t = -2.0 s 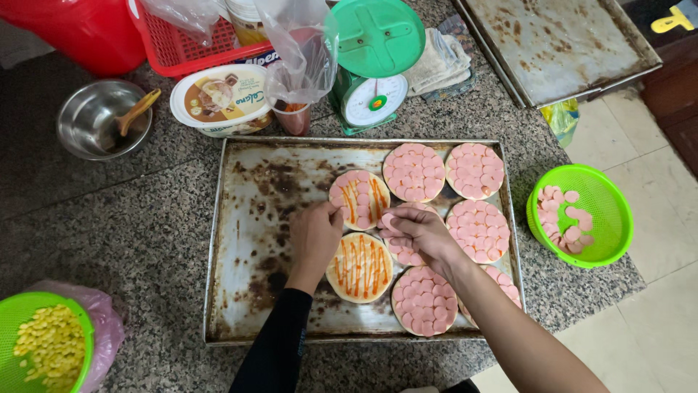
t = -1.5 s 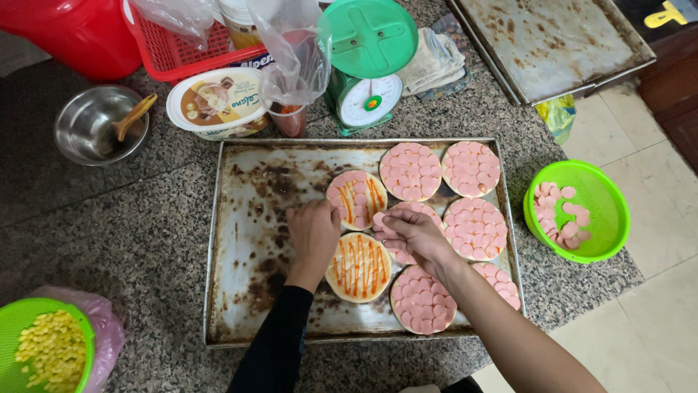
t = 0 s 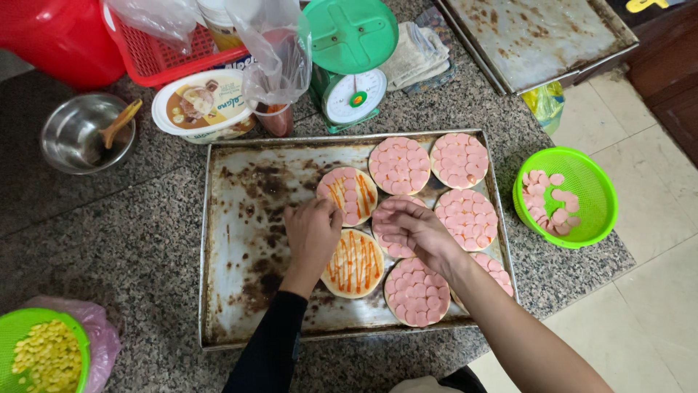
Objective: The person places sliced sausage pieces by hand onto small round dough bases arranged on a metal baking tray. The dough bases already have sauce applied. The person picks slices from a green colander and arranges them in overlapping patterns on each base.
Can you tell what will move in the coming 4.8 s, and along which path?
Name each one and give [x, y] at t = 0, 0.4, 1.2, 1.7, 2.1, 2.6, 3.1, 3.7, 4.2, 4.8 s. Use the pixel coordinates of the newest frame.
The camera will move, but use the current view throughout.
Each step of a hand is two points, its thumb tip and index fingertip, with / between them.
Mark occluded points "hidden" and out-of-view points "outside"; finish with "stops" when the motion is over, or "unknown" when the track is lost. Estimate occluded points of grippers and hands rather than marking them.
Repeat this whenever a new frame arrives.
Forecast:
handful of pink sausage slices: [384, 215] [384, 209] [398, 192] [393, 187] [387, 188] [371, 195] [385, 195] [379, 199] [360, 204] hidden
left hand: [338, 211]/[332, 216] [379, 208]/[378, 202] [337, 178]/[331, 179] [337, 174]/[332, 178] [335, 177]/[329, 177] [363, 188]/[364, 179] [332, 184]/[329, 185] [334, 184]/[327, 184] [353, 201]/[351, 196] [336, 198]/[329, 203]
right hand: [394, 216]/[384, 207] [396, 204]/[387, 203] [409, 184]/[398, 186] [403, 187]/[395, 183] [397, 187]/[391, 183] [378, 192]/[368, 189] [394, 191]/[386, 187] [393, 191]/[383, 194] [379, 193]/[364, 202] [397, 195]/[382, 203]

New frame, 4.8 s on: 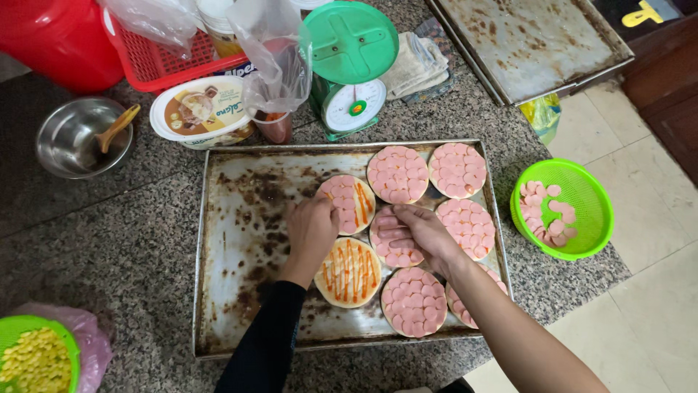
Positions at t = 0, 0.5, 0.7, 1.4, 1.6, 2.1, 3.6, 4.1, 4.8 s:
handful of pink sausage slices: hidden hidden hidden hidden [582, 216] [586, 213] [410, 210] [385, 213] [372, 214]
left hand: [337, 210]/[330, 215] [345, 183]/[344, 167] [393, 177]/[396, 146] [556, 205]/[547, 199] [560, 221]/[544, 213] [568, 228]/[555, 216] [318, 198]/[311, 201] [329, 196]/[323, 199] [356, 199]/[353, 200]
right hand: [399, 207]/[383, 215] [441, 208]/[423, 210] [513, 221]/[490, 218] [587, 229]/[581, 211] [570, 239]/[572, 197] [587, 214]/[584, 203] [410, 208]/[404, 201] [391, 213]/[383, 205] [371, 208]/[367, 202]

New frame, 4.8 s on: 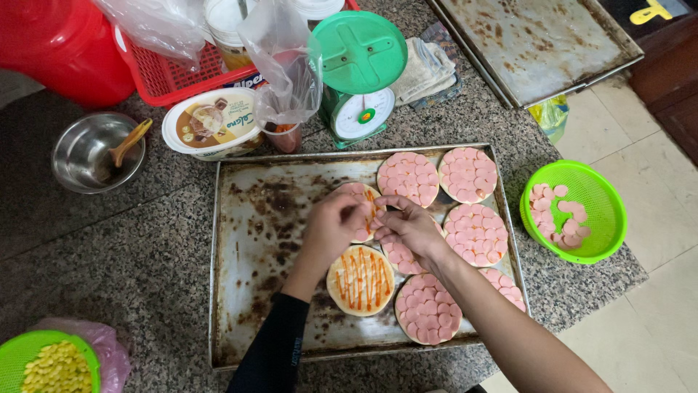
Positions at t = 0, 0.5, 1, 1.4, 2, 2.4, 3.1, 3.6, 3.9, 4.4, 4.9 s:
handful of pink sausage slices: [383, 219] [389, 218] [391, 215] [399, 213] [427, 207] [425, 207] [416, 207] hidden hidden hidden hidden
left hand: [366, 206]/[363, 207] [342, 213]/[340, 210] [361, 207]/[361, 205] [388, 202]/[381, 201] [377, 187]/[371, 189] [376, 184]/[366, 183] [382, 191]/[383, 185] [379, 194]/[375, 195] [379, 191]/[373, 192] [378, 188]/[373, 188] [478, 179]/[462, 131]
right hand: [382, 214]/[377, 207] [396, 219]/[386, 210] [402, 213]/[390, 215] [408, 211]/[395, 213] [435, 208]/[427, 205] [433, 210]/[426, 207] [427, 205]/[410, 207] [444, 203]/[427, 206] [440, 204]/[425, 208] [442, 206]/[427, 209] [583, 197]/[557, 191]

